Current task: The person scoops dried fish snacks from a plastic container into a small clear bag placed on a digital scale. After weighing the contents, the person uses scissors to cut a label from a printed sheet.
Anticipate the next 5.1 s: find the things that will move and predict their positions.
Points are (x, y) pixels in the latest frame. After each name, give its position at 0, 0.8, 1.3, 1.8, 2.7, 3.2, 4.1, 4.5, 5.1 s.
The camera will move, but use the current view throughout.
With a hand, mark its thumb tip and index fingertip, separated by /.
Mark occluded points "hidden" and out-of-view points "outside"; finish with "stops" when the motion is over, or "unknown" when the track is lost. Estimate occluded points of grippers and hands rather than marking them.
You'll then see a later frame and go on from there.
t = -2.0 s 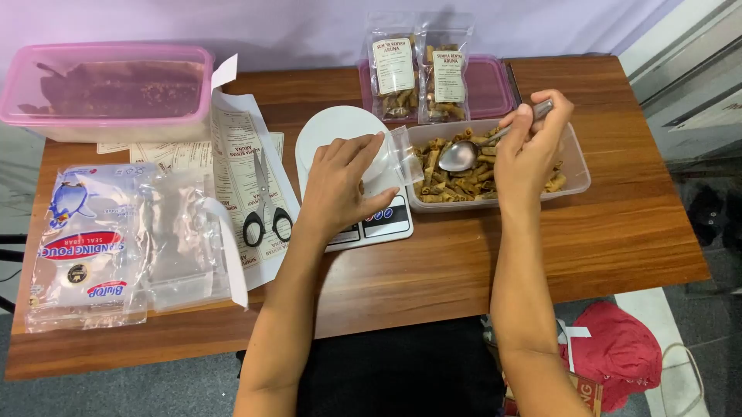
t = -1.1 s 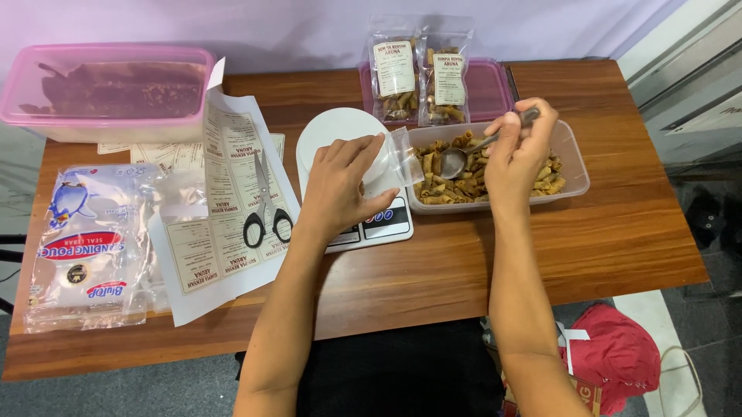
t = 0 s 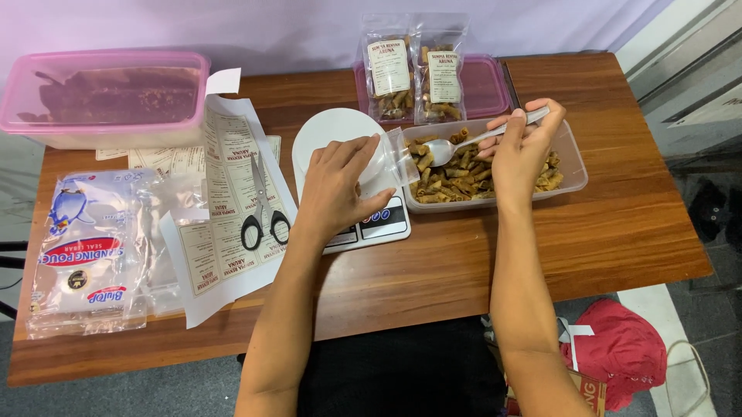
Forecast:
metal spoon: (481, 137) (487, 132) (462, 137) (505, 127) (501, 141) (500, 141) (487, 141) (473, 140) (491, 134)
right hand: (524, 113)/(528, 105) (537, 110)/(548, 103) (513, 118)/(523, 112) (544, 112)/(551, 99) (545, 111)/(546, 102) (542, 115)/(548, 105) (529, 115)/(531, 107) (511, 114)/(512, 109) (542, 113)/(547, 107)

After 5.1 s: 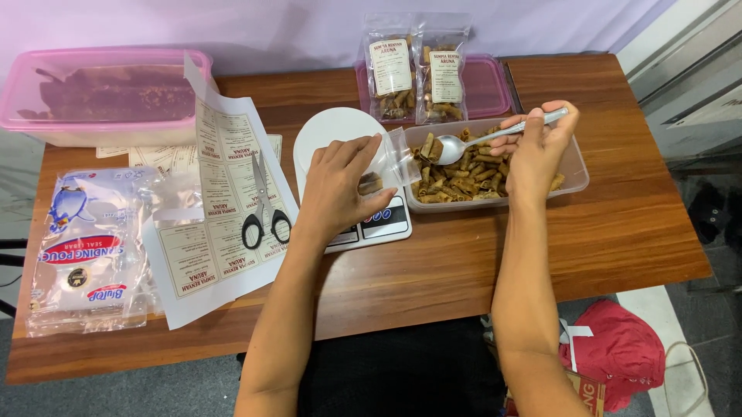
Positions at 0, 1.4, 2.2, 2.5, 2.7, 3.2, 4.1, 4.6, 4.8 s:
metal spoon: (494, 134) (451, 131) (434, 145) (439, 141) (428, 150) (508, 128) (473, 144) (476, 141) (468, 146)
small clear plastic bag: (371, 169) (362, 164) stops
left hand: (394, 190)/(380, 138) (387, 180)/(370, 129) (390, 180)/(371, 128) (388, 178)/(368, 126) (390, 180)/(370, 126) (383, 181)/(370, 131) stops
right hand: (545, 114)/(550, 107) (506, 120)/(513, 117) (470, 132)/(488, 134) (480, 128)/(497, 130) (462, 131)/(478, 133) (562, 107)/(572, 103) (509, 113)/(517, 102) (510, 117)/(519, 109) (504, 115)/(509, 108)

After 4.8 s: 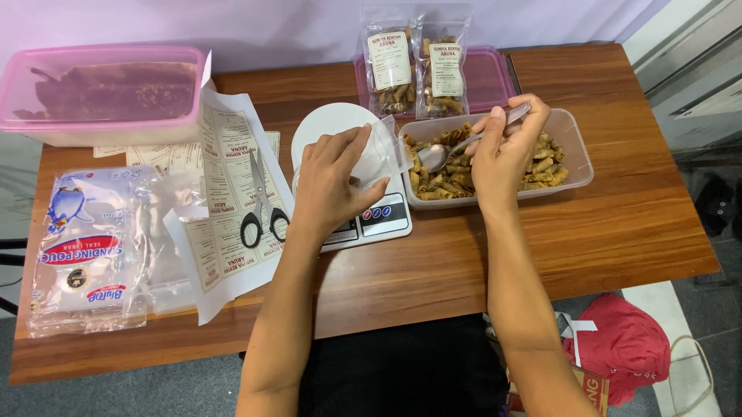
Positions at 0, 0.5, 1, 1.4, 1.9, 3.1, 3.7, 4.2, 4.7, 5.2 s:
metal spoon: (467, 141) (472, 137) (484, 135) (498, 130) (435, 142) (494, 155) (475, 154) (477, 143) stops
right hand: (504, 110)/(510, 102) (513, 109)/(518, 102) (527, 108)/(534, 102) (544, 105)/(555, 99) (471, 126)/(480, 125) (534, 106)/(541, 86) (514, 108)/(517, 95) (520, 106)/(522, 94) stops

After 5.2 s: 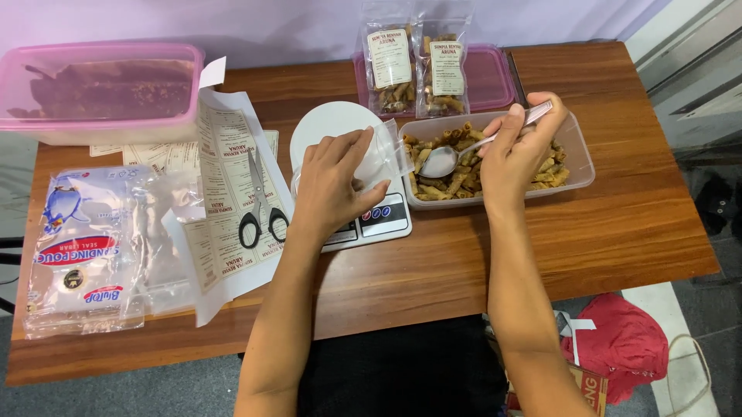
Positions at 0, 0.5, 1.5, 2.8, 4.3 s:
metal spoon: (480, 142) (453, 155) (474, 142) (477, 132) (449, 138)
right hand: (522, 109)/(528, 98) (479, 133)/(486, 120) (512, 108)/(511, 101) (518, 107)/(518, 104) (500, 119)/(514, 120)

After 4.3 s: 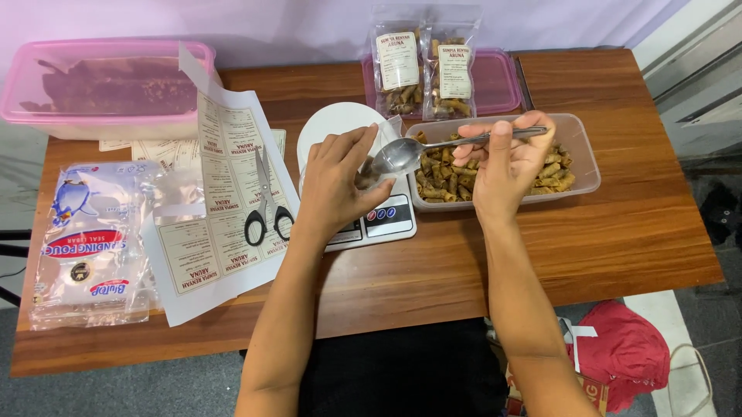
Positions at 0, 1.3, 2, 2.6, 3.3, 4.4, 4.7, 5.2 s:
metal spoon: (457, 141) (439, 138) (487, 125) (483, 136) (486, 138) (488, 137) (439, 144) (457, 133)
right hand: (509, 124)/(522, 124) (484, 125)/(499, 128) (518, 109)/(524, 113) (520, 112)/(522, 112) (527, 108)/(530, 106) (536, 113)/(545, 112) (471, 129)/(483, 132) (509, 119)/(523, 122)

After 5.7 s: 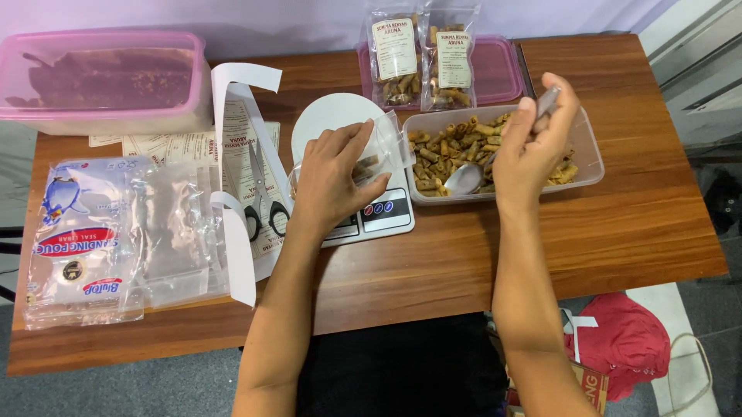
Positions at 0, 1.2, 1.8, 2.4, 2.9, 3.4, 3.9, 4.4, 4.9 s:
metal spoon: (493, 160) (492, 131) (485, 131) (482, 130) (483, 126) (503, 124) (445, 127) (432, 134) (520, 138)
right hand: (532, 102)/(542, 80) (534, 104)/(540, 102) (528, 106)/(532, 106) (525, 101)/(528, 107) (526, 100)/(530, 96) (551, 101)/(558, 94) (494, 112)/(505, 106) (476, 116)/(490, 114) (573, 97)/(582, 82)

